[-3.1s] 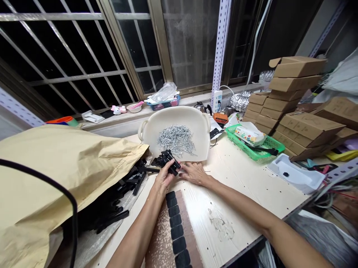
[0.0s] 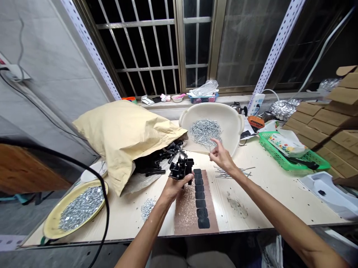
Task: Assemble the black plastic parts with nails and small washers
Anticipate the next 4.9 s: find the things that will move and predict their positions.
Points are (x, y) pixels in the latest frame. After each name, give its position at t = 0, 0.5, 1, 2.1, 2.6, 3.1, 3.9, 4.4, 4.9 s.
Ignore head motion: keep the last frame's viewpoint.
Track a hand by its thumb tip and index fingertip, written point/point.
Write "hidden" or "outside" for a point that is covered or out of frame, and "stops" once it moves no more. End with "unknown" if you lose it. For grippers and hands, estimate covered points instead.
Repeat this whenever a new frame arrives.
bunch of black plastic parts: (181, 167) (189, 167) (192, 166) (204, 171) (197, 170) (198, 167) (201, 170) (196, 165) (204, 159)
left hand: (194, 176)/(193, 172) (202, 176)/(200, 173) (201, 175)/(198, 175) (214, 182)/(211, 176) (207, 177)/(204, 175) (209, 178)/(205, 176) (214, 182)/(211, 177) (209, 177)/(208, 172) (209, 162)/(205, 162)
right hand: (210, 155)/(209, 143) (194, 161)/(192, 153) (220, 174)/(221, 176) (207, 158)/(208, 154) (219, 163)/(220, 165) unknown

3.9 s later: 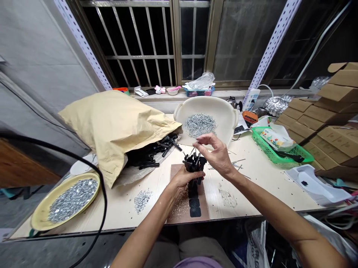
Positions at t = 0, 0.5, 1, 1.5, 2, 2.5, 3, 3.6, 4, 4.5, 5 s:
bunch of black plastic parts: (194, 163) (189, 158) (198, 152) (195, 150) (193, 148) (182, 148) (179, 149) (173, 148) (191, 150) (193, 157) (193, 157)
left hand: (206, 174)/(203, 169) (201, 169)/(200, 165) (202, 154)/(198, 155) (199, 152)/(198, 151) (198, 150)/(197, 148) (196, 154)/(190, 149) (185, 154)/(176, 146) (180, 156)/(171, 148) (194, 159)/(193, 149) (197, 158)/(201, 142) (194, 209)/(207, 198)
right hand: (197, 145)/(198, 140) (204, 150)/(202, 143) (199, 157)/(196, 157) (197, 155)/(197, 149) (194, 156)/(196, 142) (193, 170)/(196, 144) (206, 164)/(206, 151) (206, 168)/(205, 160) (212, 166)/(210, 161) (214, 163)/(210, 160) (189, 185)/(183, 183)

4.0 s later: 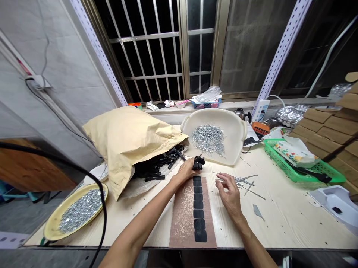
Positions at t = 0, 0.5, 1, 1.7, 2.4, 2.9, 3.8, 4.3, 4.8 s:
bunch of black plastic parts: (197, 162) (199, 170) stops
black plastic part with nail: hidden hidden hidden hidden hidden hidden (201, 213) (206, 212) (211, 215)
left hand: (200, 173)/(199, 161) (204, 172)/(207, 155) (199, 231)/(212, 219) (151, 206)/(152, 210) (154, 203)/(156, 207) (163, 194)/(165, 195) (174, 194)/(176, 192) (177, 195)/(179, 193) (179, 194)/(181, 192)
right hand: (219, 182)/(217, 176) (221, 178)/(218, 175) (194, 203)/(188, 199) (186, 201)/(184, 196) (180, 204)/(175, 199) (177, 202)/(171, 196) (184, 200)/(183, 198) (186, 199)/(187, 200) (189, 200)/(188, 199)

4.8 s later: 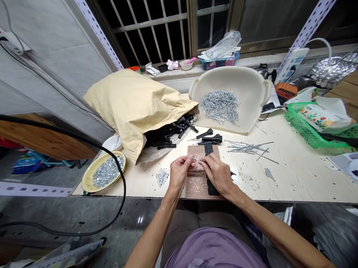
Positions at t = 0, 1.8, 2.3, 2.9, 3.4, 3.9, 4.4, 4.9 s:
black plastic part with nail: (232, 174) (239, 158) (255, 163) (254, 169) stops
black plastic part with nail: hidden hidden hidden hidden (223, 143) (222, 163) (226, 166) (232, 166)
right hand: (202, 163)/(200, 162) (217, 156)/(216, 161) (231, 160)/(228, 161) (202, 139)/(200, 137) (207, 143)/(206, 141) (197, 164)/(192, 161) (199, 162)/(193, 159) (203, 162)/(198, 158)

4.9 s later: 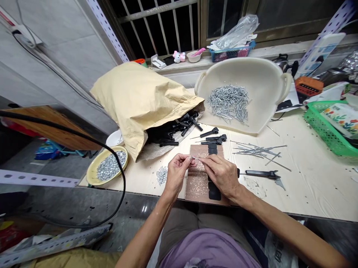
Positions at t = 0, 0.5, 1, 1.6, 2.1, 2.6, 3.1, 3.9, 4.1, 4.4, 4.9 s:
black plastic part with nail: (237, 172) (240, 173) (244, 171) (253, 152) (251, 152) (254, 154) (260, 161) (257, 162) (257, 160) (254, 153) (252, 151)
left hand: (191, 158)/(191, 158) (198, 161)/(197, 159) (205, 160)/(204, 160) (210, 152)/(213, 148) (211, 150)/(213, 150) (214, 149)/(214, 151) (218, 150)/(214, 155) (213, 148)/(215, 154) unknown
right hand: (205, 165)/(199, 160) (208, 165)/(205, 164) (214, 163)/(211, 164) (223, 150)/(224, 152) (221, 150)/(222, 152) (222, 149)/(222, 152) (225, 152)/(225, 155) (226, 154)/(225, 157) (226, 153)/(226, 156) (224, 150)/(225, 153) (222, 148)/(223, 151)

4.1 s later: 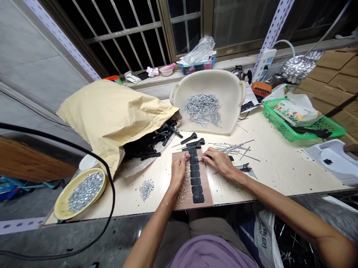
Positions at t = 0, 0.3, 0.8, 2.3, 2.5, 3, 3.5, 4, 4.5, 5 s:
black plastic part with nail: (229, 158) (227, 152) (225, 151) (233, 167) (232, 167) (232, 170) (232, 171) (229, 172) (206, 165) (216, 165)
right hand: (203, 157)/(204, 159) (201, 154)/(203, 157) (200, 153)/(202, 155) (205, 160)/(201, 157) (204, 161)/(199, 157) (203, 162)/(202, 160) (203, 163)/(202, 163) (201, 163)/(201, 164) (197, 165)/(198, 161) (204, 161)/(203, 161)

